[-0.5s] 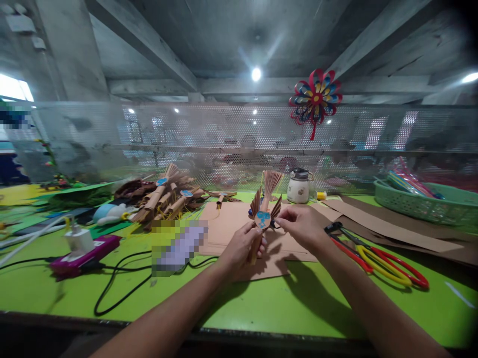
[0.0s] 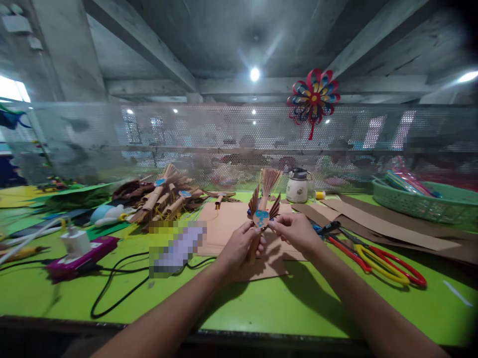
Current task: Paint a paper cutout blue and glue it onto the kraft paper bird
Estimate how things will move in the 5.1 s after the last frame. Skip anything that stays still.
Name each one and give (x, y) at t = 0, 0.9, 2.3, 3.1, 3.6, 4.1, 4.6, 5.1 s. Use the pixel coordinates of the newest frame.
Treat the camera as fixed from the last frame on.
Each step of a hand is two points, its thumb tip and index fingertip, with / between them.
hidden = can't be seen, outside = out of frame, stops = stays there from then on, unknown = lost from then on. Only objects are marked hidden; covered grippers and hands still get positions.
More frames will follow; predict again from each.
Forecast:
left hand: (264, 230)/(265, 229) (261, 231)/(265, 231) (256, 223)/(263, 233) (255, 223)/(261, 233) (255, 222)/(261, 233) (260, 232)/(261, 234) (256, 226)/(260, 228) (259, 229)/(260, 230)
right hand: (267, 222)/(275, 232) (272, 214)/(275, 222) (267, 223)/(269, 230) (265, 224)/(270, 233) (265, 222)/(271, 232) (281, 217)/(272, 206) (267, 226)/(267, 223) (263, 228)/(258, 228)

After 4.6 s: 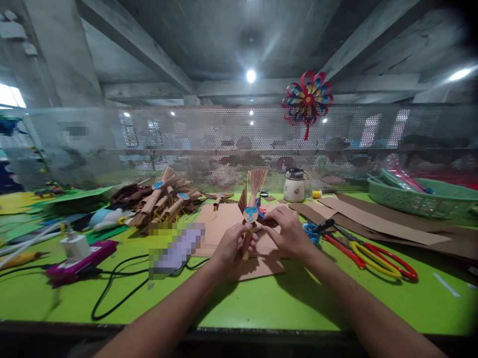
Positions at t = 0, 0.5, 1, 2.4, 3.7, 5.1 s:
kraft paper bird with pleated wings and tail: (251, 213) (251, 211) (251, 210) (244, 205) (257, 207) (266, 203)
left hand: (252, 226)/(257, 228) (256, 228)/(257, 230) (259, 229)/(258, 232) (249, 218)/(248, 218) (235, 208)/(245, 200) (252, 214)/(255, 217)
right hand: (264, 225)/(264, 223) (260, 228)/(255, 228) (260, 229)/(254, 231) (289, 202)/(285, 212) (254, 236)/(257, 241) (257, 229)/(260, 237)

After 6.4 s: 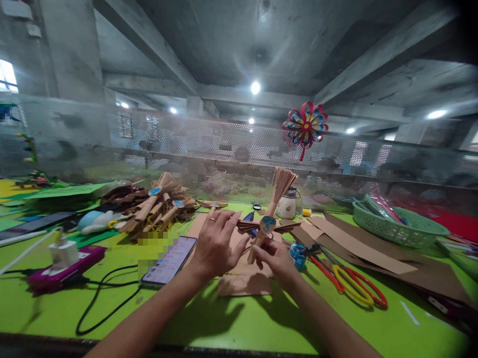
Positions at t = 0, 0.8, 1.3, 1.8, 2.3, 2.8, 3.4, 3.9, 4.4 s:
kraft paper bird with pleated wings and tail: (267, 224) (266, 220) (253, 224) (247, 224) (243, 221) (241, 218) (240, 214) (227, 212) (227, 211)
left hand: (244, 237)/(244, 214) (256, 239)/(259, 239) (260, 243)/(259, 243) (256, 241)/(255, 240) (252, 233)/(251, 235) (249, 229)/(249, 233) (245, 226)/(247, 229) (234, 219)/(236, 223) (235, 220)/(236, 224)
right hand: (254, 247)/(250, 245) (255, 245)/(253, 246) (250, 254)/(252, 257) (247, 255)/(251, 262) (243, 264)/(248, 268) (243, 269)/(247, 269) (248, 277)/(237, 266) (240, 277)/(235, 279) (248, 268)/(241, 259)

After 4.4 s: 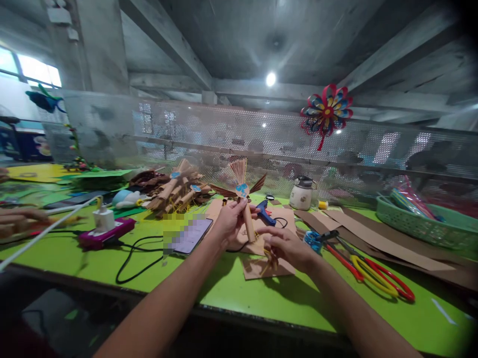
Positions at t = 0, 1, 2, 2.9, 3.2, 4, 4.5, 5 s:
kraft paper bird with pleated wings and tail: (242, 190) (248, 193) (259, 199) (255, 197) (255, 197) (259, 199) (260, 199) (272, 210)
right hand: (262, 242)/(254, 236) (256, 237)/(250, 234) (259, 236)/(256, 236) (262, 234)/(260, 240) (259, 240)/(258, 249) (259, 245)/(255, 250) (263, 251)/(269, 260) (290, 199)/(277, 193)

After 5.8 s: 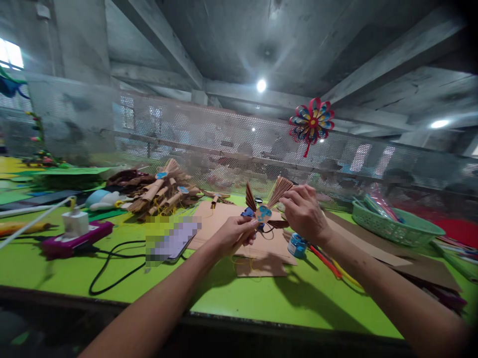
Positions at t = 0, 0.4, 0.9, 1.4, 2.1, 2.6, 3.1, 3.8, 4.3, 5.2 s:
right hand: (286, 205)/(279, 205) (282, 207)/(285, 213) (285, 213)/(285, 219) (280, 210)/(280, 216) (273, 211)/(274, 217) (270, 210)/(272, 219) (270, 215)/(270, 222) (289, 203)/(283, 201) (277, 194)/(276, 197) (279, 190)/(281, 197)

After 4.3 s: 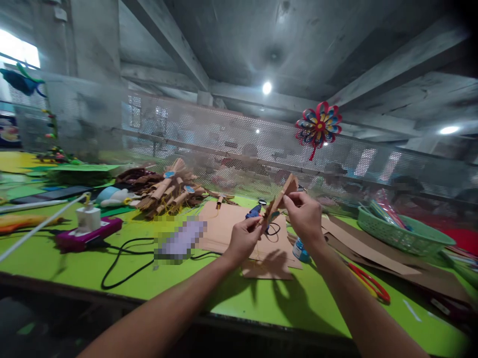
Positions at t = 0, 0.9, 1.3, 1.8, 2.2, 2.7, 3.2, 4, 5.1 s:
kraft paper bird with pleated wings and tail: (269, 215) (270, 215) (273, 218) (273, 219) (271, 215) (270, 217) (270, 220) (262, 207) (253, 202)
left hand: (268, 224)/(268, 224) (261, 227)/(266, 220) (265, 229)/(268, 224) (268, 230)/(269, 230) (269, 225)/(267, 230) (270, 227)/(266, 233) (271, 230)/(267, 231) (262, 217)/(261, 222) (256, 213)/(254, 216)
right hand: (285, 197)/(283, 199) (287, 193)/(289, 200) (281, 205)/(282, 209) (270, 208)/(269, 210) (279, 204)/(273, 202) (273, 212)/(266, 210) (279, 221)/(267, 217) (308, 196)/(303, 194) (296, 201)/(288, 205)

